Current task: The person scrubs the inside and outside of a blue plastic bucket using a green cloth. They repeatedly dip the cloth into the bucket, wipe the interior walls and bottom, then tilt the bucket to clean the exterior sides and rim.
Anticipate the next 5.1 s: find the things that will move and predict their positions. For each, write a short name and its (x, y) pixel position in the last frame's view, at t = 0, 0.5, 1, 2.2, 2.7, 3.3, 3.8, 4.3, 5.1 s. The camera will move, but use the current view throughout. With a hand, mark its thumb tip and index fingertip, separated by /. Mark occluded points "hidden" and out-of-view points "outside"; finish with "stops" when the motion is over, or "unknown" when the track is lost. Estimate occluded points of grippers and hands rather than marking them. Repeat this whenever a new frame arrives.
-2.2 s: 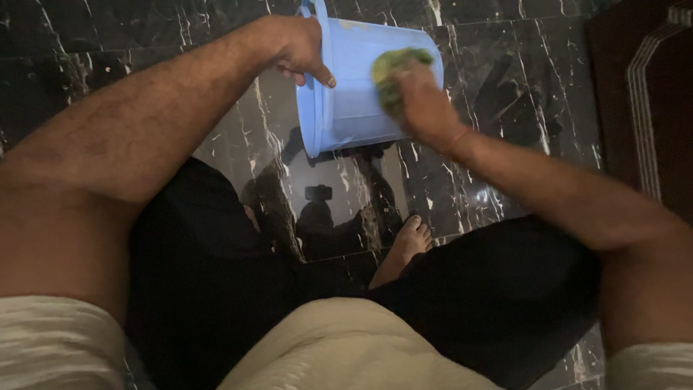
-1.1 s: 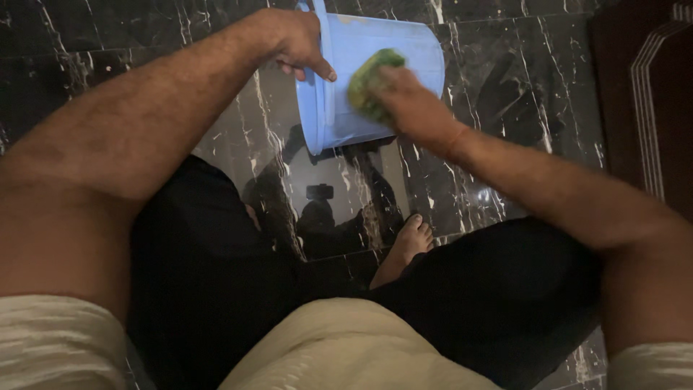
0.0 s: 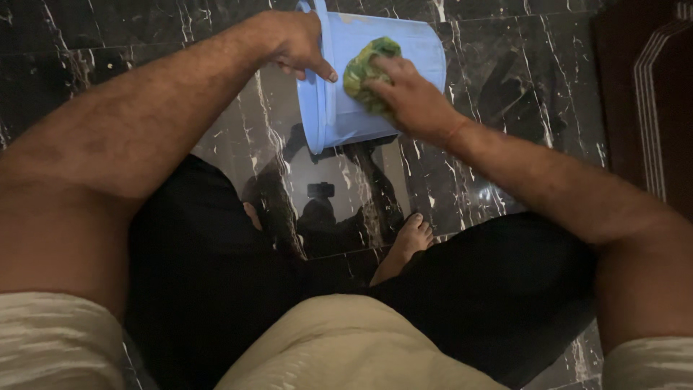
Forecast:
green and yellow cloth: (368, 74) (367, 76) (366, 77) (399, 52) (382, 71) (399, 58) (387, 59) (390, 59) (431, 90)
left hand: (331, 83)/(311, 66) (331, 83)/(320, 58) (330, 81)/(317, 63) (330, 84)/(315, 67) (354, 86)/(294, 19) (333, 77)/(310, 59) (328, 95)/(294, 25) (332, 86)/(298, 51) (301, 36)/(297, 8)
right hand: (382, 109)/(371, 84) (380, 105)/(365, 88) (384, 113)/(369, 91) (398, 84)/(395, 50) (374, 111)/(371, 72) (400, 93)/(395, 50) (399, 99)/(388, 66) (399, 94)/(388, 62) (442, 62)/(437, 57)

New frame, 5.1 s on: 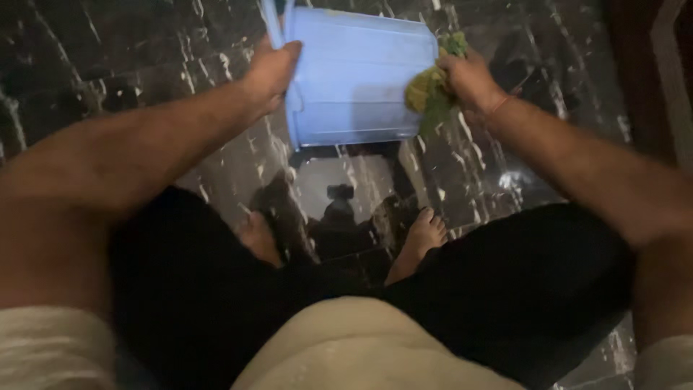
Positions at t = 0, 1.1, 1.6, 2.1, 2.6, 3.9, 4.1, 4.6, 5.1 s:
blue plastic bucket: (357, 78) (352, 85) (355, 69) (361, 74) (361, 74) (361, 74) (361, 74) (361, 74) (351, 61)
green and yellow cloth: (433, 87) (359, 75) (379, 65) (395, 56) (376, 73) (374, 71) (374, 69) (368, 47) (369, 41)
left hand: (299, 50)/(294, 23) (284, 97)/(291, 106) (286, 83)/(290, 92) (236, 49)/(235, 35) (262, 59)/(257, 45) (349, 64)/(347, 65) (343, 80)/(341, 70) (341, 93)/(329, 60) (331, 31)/(323, 11)
right hand: (441, 59)/(436, 54) (382, 114)/(355, 74) (397, 89)/(371, 59) (396, 85)/(386, 48) (382, 83)/(367, 64) (373, 79)/(369, 73) (373, 85)/(365, 71) (350, 91)/(353, 62) (359, 76)/(360, 47)

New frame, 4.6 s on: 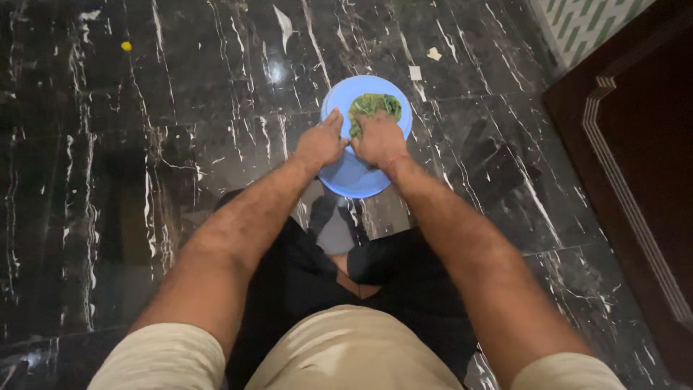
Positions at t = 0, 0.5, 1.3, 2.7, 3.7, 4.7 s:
blue plastic bucket: (362, 135) (361, 123) (356, 97) (362, 110) (357, 124) (352, 116)
green and yellow cloth: (374, 110) (376, 108) (369, 89) (359, 95) (383, 108) (381, 113)
left hand: (347, 143)/(340, 116) (345, 95)/(339, 78) (337, 104)/(334, 86) (335, 102)/(332, 86) (378, 124)/(380, 93) (374, 144)/(377, 115)
right hand: (355, 143)/(360, 120) (365, 132)/(367, 111) (366, 118)/(361, 94) (363, 110)/(366, 79) (400, 95)/(413, 86) (399, 90)/(407, 84)

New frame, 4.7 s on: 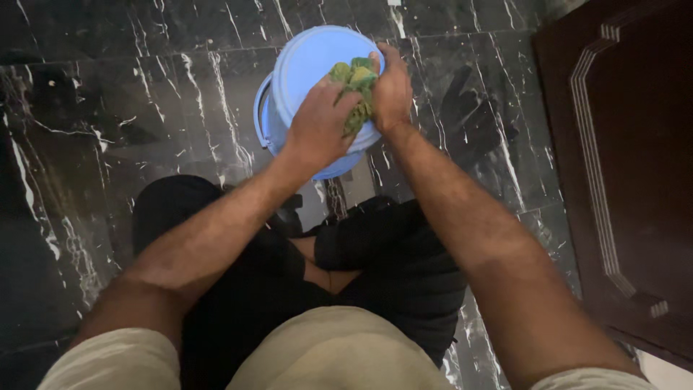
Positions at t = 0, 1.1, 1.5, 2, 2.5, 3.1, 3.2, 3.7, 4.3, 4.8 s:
green and yellow cloth: (355, 89) (311, 72) (317, 86) (263, 119) (274, 82) (278, 82) (268, 96) (288, 85) (300, 84) (277, 91)
left hand: (346, 126)/(351, 92) (319, 97)/(304, 62) (324, 104)/(296, 69) (262, 112)/(259, 108) (266, 92)/(265, 84) (270, 93)/(268, 86) (262, 100)/(264, 96) (283, 91)/(268, 81) (299, 108)/(293, 80) (275, 100)/(257, 86)

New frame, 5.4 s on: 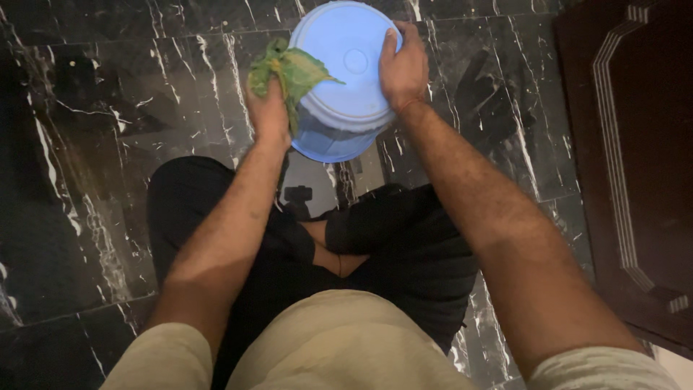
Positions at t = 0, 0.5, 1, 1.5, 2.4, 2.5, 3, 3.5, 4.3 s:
green and yellow cloth: (284, 74) (287, 61) (288, 55) (296, 61) (273, 85) (273, 86) (317, 66) (278, 62) (326, 71)
left hand: (274, 71)/(264, 64) (281, 65)/(263, 57) (286, 64)/(265, 51) (292, 73)/(269, 57) (281, 88)/(278, 81) (283, 95)/(280, 88) (345, 98)/(325, 65) (284, 71)/(270, 61) (347, 96)/(329, 80)

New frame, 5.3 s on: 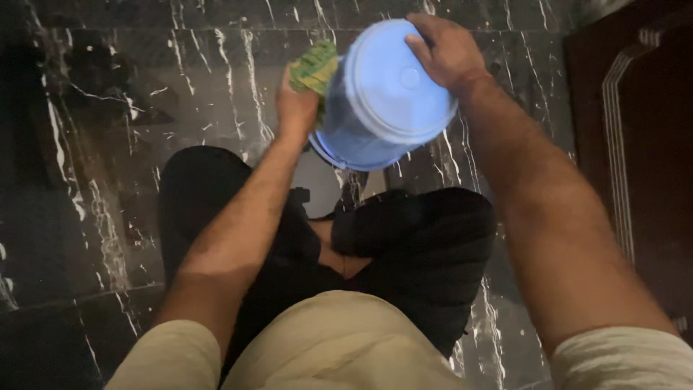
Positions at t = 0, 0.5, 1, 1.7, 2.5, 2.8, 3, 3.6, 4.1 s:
blue plastic bucket: (382, 95) (368, 104) stops
green and yellow cloth: (315, 70) (317, 63) (307, 82) (316, 62) (302, 93) (315, 57) (311, 70) (303, 80) (307, 79)
left hand: (318, 74)/(313, 61) (321, 72)/(312, 53) (308, 88)/(303, 72) (316, 82)/(310, 59) (310, 87)/(311, 85) (320, 84)/(322, 71) (312, 80)/(309, 72) (309, 77)/(304, 72) (312, 77)/(300, 60)
right hand: (410, 35)/(413, 15) (399, 51)/(419, 34) (391, 47)/(409, 32) stops

